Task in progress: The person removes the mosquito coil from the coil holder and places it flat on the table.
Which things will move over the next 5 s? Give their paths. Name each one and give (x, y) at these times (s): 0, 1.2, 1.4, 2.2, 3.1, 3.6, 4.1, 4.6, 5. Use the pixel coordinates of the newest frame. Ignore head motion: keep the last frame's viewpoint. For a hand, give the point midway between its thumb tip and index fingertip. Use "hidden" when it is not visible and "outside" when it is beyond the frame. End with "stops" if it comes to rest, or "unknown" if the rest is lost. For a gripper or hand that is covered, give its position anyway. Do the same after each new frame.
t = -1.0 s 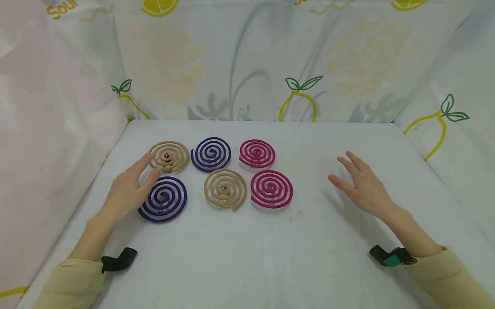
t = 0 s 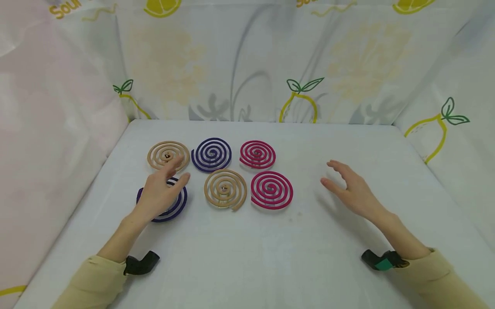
left hand: (180, 165) (235, 182) (242, 184) (252, 186) (251, 188) (251, 187) (251, 187) (251, 186) (254, 181)
right hand: (322, 172) (298, 173) (295, 173) (285, 179) (283, 182) (283, 182) (283, 181) (285, 181) (288, 175)

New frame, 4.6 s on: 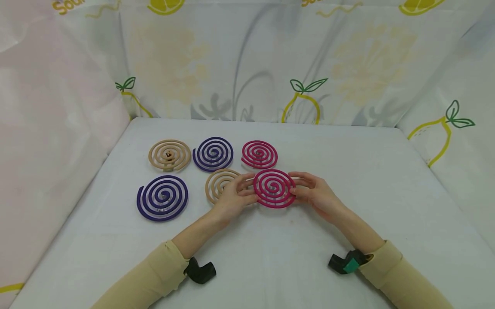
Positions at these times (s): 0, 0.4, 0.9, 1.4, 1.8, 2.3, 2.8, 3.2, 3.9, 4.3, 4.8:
pink mosquito coil: (275, 188) (278, 183) (281, 176) (286, 169) (288, 162) (293, 155) (295, 148) (297, 143) (300, 132) stops
left hand: (253, 186) (256, 182) (259, 174) (261, 167) (264, 161) (270, 155) (272, 150) (275, 144) (278, 133) stops
right hand: (287, 182) (290, 176) (297, 171) (303, 166) (306, 161) (311, 153) (313, 147) (314, 142) (316, 131) stops

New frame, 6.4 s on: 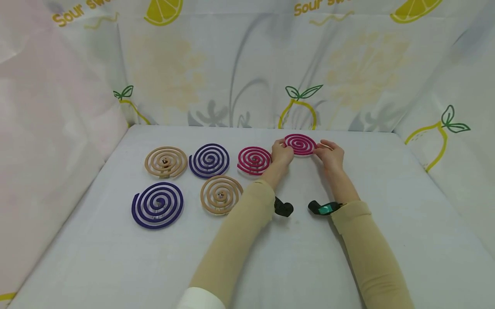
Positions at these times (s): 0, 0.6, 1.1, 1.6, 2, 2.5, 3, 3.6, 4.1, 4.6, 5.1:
left hand: (282, 144) (284, 144) (284, 144) (284, 146) (289, 152) (280, 159) (249, 152) (232, 150) (235, 153) (235, 158) (236, 159)
right hand: (313, 145) (314, 145) (312, 145) (312, 145) (310, 142) (301, 134) (291, 137) (282, 142) (274, 147) (272, 157) (270, 159)

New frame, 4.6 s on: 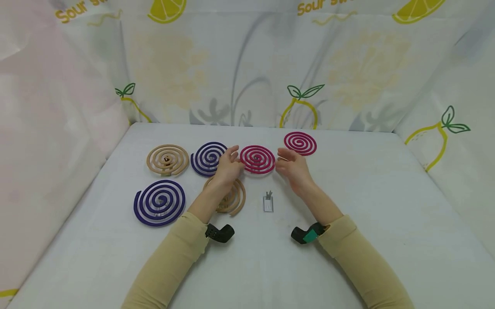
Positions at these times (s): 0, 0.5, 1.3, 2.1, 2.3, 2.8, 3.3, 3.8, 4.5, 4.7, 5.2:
pink mosquito coil: (257, 160) (257, 159) (257, 158) (259, 156) (258, 156) (262, 156) (275, 156) (291, 157) (302, 157) (303, 159) (302, 163)
left hand: (236, 156) (237, 157) (238, 158) (239, 155) (239, 155) (243, 156) (256, 154) (271, 154) (282, 154) (280, 155) (280, 159)
right hand: (274, 156) (272, 158) (271, 157) (272, 155) (272, 155) (275, 153) (288, 153) (306, 154) (318, 155) (317, 156) (316, 158)

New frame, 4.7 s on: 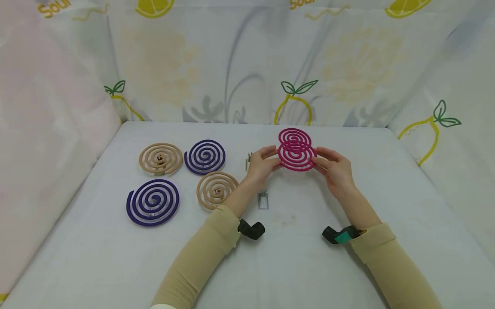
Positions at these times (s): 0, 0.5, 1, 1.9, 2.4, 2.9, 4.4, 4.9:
pink mosquito coil: (297, 155) (296, 159) (298, 162) stops
left hand: (274, 152) (274, 156) (277, 160) (280, 162) (282, 163) (281, 162) (279, 160) (280, 157)

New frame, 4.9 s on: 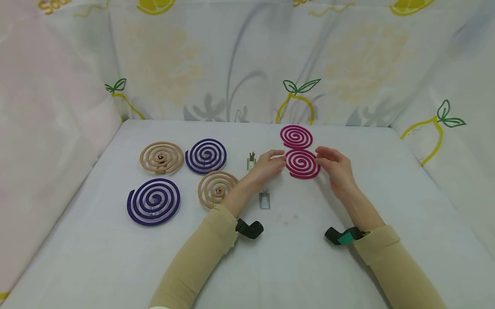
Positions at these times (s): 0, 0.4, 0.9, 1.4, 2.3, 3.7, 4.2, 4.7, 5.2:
left hand: (282, 157) (276, 160) (238, 164) (205, 163) (200, 178) (201, 183) stops
right hand: (314, 152) (303, 152) (284, 157) (261, 153) (237, 176) (232, 188) stops

